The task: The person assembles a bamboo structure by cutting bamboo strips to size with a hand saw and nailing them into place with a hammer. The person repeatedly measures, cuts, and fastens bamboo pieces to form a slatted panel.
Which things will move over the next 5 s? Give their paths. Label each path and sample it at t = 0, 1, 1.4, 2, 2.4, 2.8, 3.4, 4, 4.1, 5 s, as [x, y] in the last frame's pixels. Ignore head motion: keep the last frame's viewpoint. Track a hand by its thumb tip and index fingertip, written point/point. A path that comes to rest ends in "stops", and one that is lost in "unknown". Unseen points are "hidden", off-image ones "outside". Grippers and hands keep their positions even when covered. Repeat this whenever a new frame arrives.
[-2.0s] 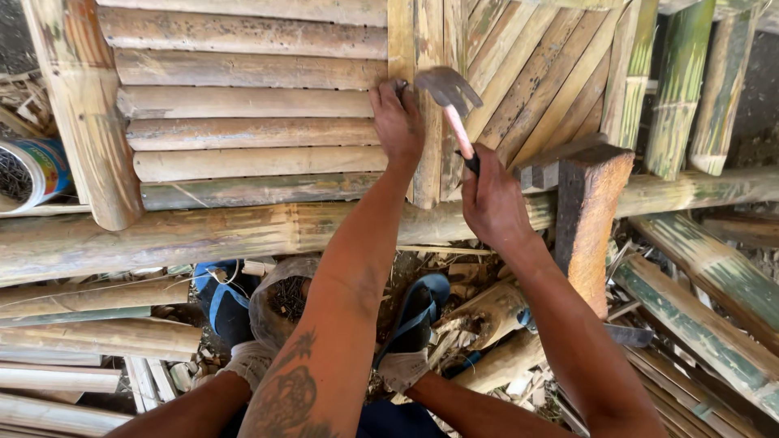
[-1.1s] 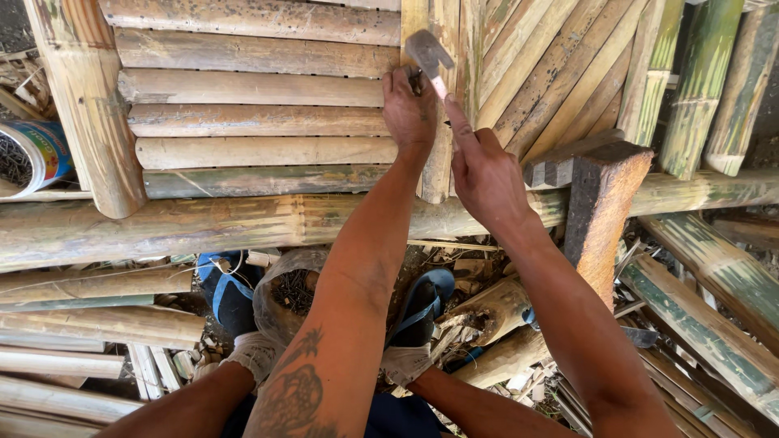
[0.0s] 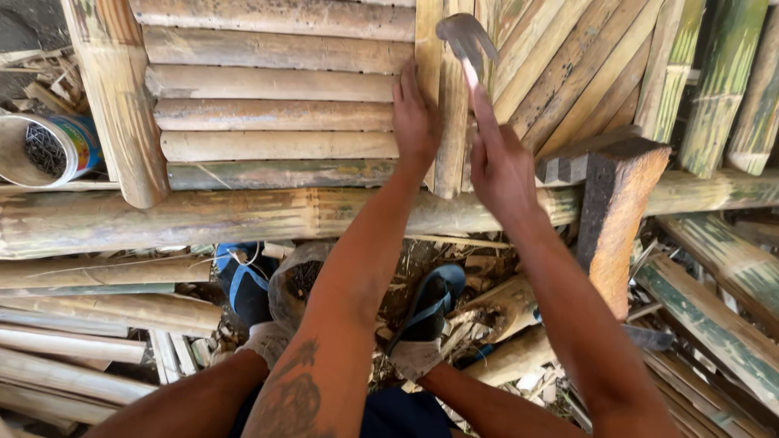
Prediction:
claw hammer with black-wrapped grip: [471, 75] [486, 112] [510, 96] [491, 141] stops
long tan bamboo strip: [97, 270] [97, 270] [97, 270] [97, 270] [97, 270] [97, 270] outside [51, 174] [48, 172] [201, 53]
left hand: [421, 85]/[409, 55] [412, 109]/[402, 77] [427, 118]/[401, 88] [274, 128]/[269, 112] [73, 306]/[71, 292] [71, 316]/[62, 318] [3, 310]/outside outside [2, 241]/outside [170, 134]/[173, 99]
right hand: [479, 134]/[482, 85] [484, 155]/[499, 122] [503, 144]/[524, 110] [325, 220]/[309, 194] [200, 320]/[173, 304] [162, 327]/[140, 313] [174, 315]/[157, 299] [249, 276]/[249, 258] [262, 266]/[264, 258] [221, 186]/[226, 188]

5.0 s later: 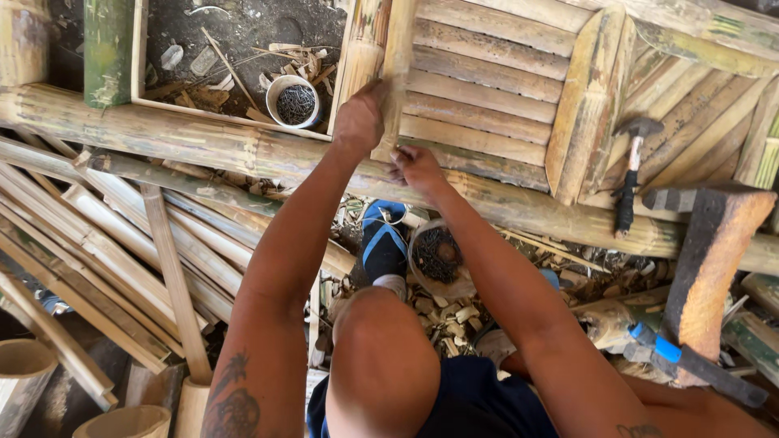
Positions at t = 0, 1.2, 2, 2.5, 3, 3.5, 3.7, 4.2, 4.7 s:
long tan bamboo strip: [397, 55] [615, 6] [737, 247] [719, 255] [708, 260] [703, 251] [705, 248] [698, 248] [673, 230]
machete with blue handle: [704, 369] [704, 369] [750, 380] outside outside outside outside outside outside
left hand: [377, 107]/[388, 81] [708, 48]/[653, 18] outside [775, 326]/[778, 281] [776, 327]/[768, 285] [765, 324]/[754, 278] [767, 321]/[751, 273] [764, 320]/[738, 272] [736, 305]/[725, 266]
right hand: [393, 156]/[394, 160] [691, 138]/[710, 124] [671, 369]/[668, 374] outside outside outside [728, 365]/[742, 373] [738, 375]/[741, 377] outside

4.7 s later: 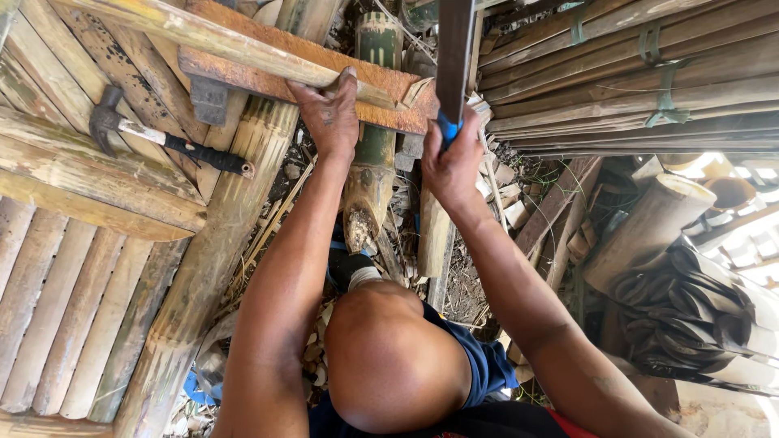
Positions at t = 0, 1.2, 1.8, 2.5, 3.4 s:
long tan bamboo strip: [256, 51] [228, 55] [255, 172] outside outside
machete with blue handle: [453, 67] [390, 84] [404, 97] [44, 191] outside
left hand: [350, 74]/[296, 55] [354, 84]/[314, 69] [334, 125]/[324, 113] outside outside
right hand: [437, 124]/[453, 110] [406, 156]/[419, 149] [394, 150]/[400, 156] [167, 196]/[182, 180] outside

